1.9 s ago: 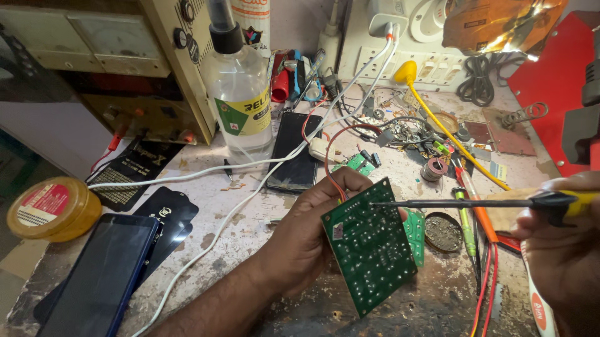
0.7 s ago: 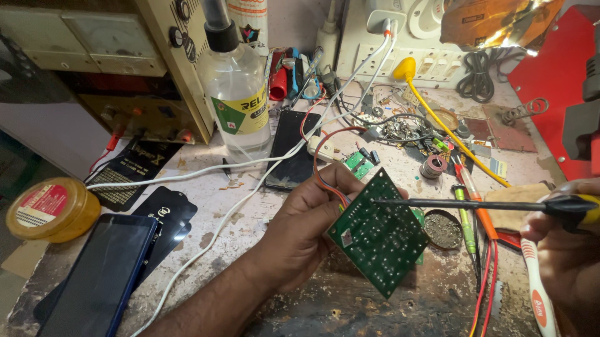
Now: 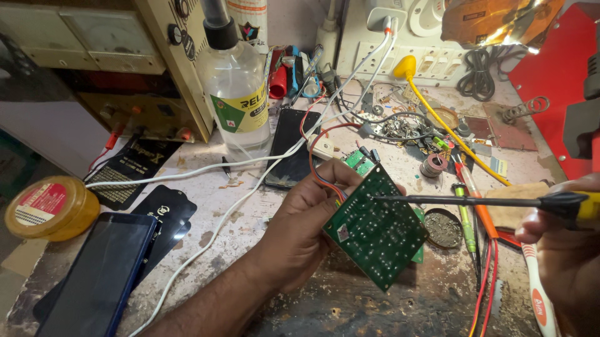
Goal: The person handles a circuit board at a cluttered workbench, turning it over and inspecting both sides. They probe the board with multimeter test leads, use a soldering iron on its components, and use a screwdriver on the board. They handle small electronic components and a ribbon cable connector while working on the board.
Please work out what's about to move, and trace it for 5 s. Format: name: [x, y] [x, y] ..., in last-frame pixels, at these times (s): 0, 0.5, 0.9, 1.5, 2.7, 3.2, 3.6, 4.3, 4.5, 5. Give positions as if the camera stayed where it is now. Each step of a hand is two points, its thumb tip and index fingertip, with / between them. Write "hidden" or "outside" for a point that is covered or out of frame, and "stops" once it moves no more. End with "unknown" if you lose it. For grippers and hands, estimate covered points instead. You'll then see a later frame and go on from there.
green and brown circuit board with ribbon cable: [377, 227] [374, 225] [377, 219] [376, 211] [375, 210] [375, 202] [376, 198] [373, 203] [374, 206] [373, 208]
yellow-handled soldering iron: [562, 205] [564, 208] [558, 208] [549, 205] [555, 211] [549, 212] [546, 209] [542, 220] [543, 216] [542, 208]
left hand: [350, 192]/[358, 191] [347, 191]/[359, 186] [348, 185]/[363, 179] [344, 192]/[357, 178] [340, 199]/[359, 184] [342, 186]/[354, 176] [346, 190]/[354, 171] [339, 192]/[353, 177] stops
right hand: outside/[571, 214] outside/[572, 214] outside/[570, 210] outside/[567, 211] [594, 214]/[562, 219] outside/[559, 224] [596, 210]/[560, 215] [593, 219]/[552, 217] [593, 216]/[554, 224] [596, 211]/[556, 214]

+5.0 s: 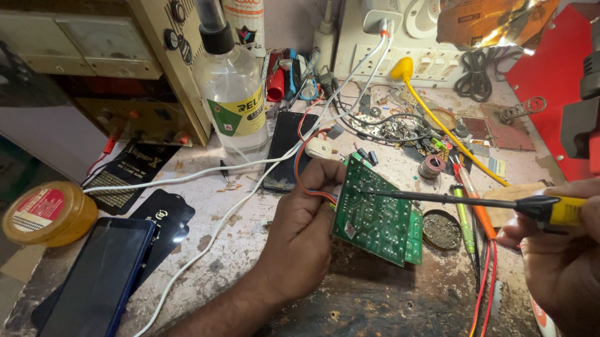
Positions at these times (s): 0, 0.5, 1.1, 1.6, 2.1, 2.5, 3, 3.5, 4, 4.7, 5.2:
green and brown circuit board with ribbon cable: [372, 210] [373, 209] [377, 214] [381, 218] [383, 219] [382, 219] [382, 214] [341, 215] [275, 194] [239, 202] [239, 202]
yellow-handled soldering iron: [541, 208] [539, 208] [542, 206] [541, 208] [556, 206] [552, 208] [548, 206] [544, 199] [561, 181] outside outside
left hand: [337, 197]/[356, 181] [338, 198]/[357, 182] [340, 201]/[359, 182] [345, 201]/[361, 181] [345, 207]/[363, 188] [345, 206]/[362, 190] [346, 209]/[358, 186] [326, 176]/[331, 170] [256, 137]/[257, 126] [364, 210]/[366, 192] [360, 207]/[370, 192]
right hand: [595, 211]/[556, 214] [591, 207]/[551, 215] [587, 206]/[555, 213] [589, 206]/[547, 220] [594, 214]/[556, 219] [591, 217]/[555, 224] [596, 211]/[554, 221] [588, 204]/[556, 210] outside/[563, 195] outside [599, 101]/[597, 128]

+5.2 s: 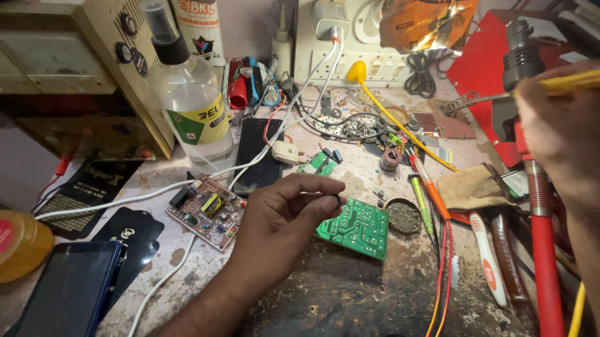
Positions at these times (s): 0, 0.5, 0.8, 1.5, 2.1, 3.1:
yellow-handled soldering iron: [548, 87] [500, 103] stops
small black capacitor: [337, 199] [344, 201] [360, 215] [367, 227] [366, 231] [366, 232]
left hand: [331, 205]/[339, 189] [335, 202]/[342, 188] [347, 221]/[351, 207] [354, 233]/[352, 193] [357, 236]/[354, 198] [356, 240]/[355, 199]
right hand: [523, 92]/[524, 115] [476, 164]/[512, 136] [388, 245]/[383, 215] [384, 242]/[376, 223] [387, 246]/[379, 228] [389, 246]/[387, 216]

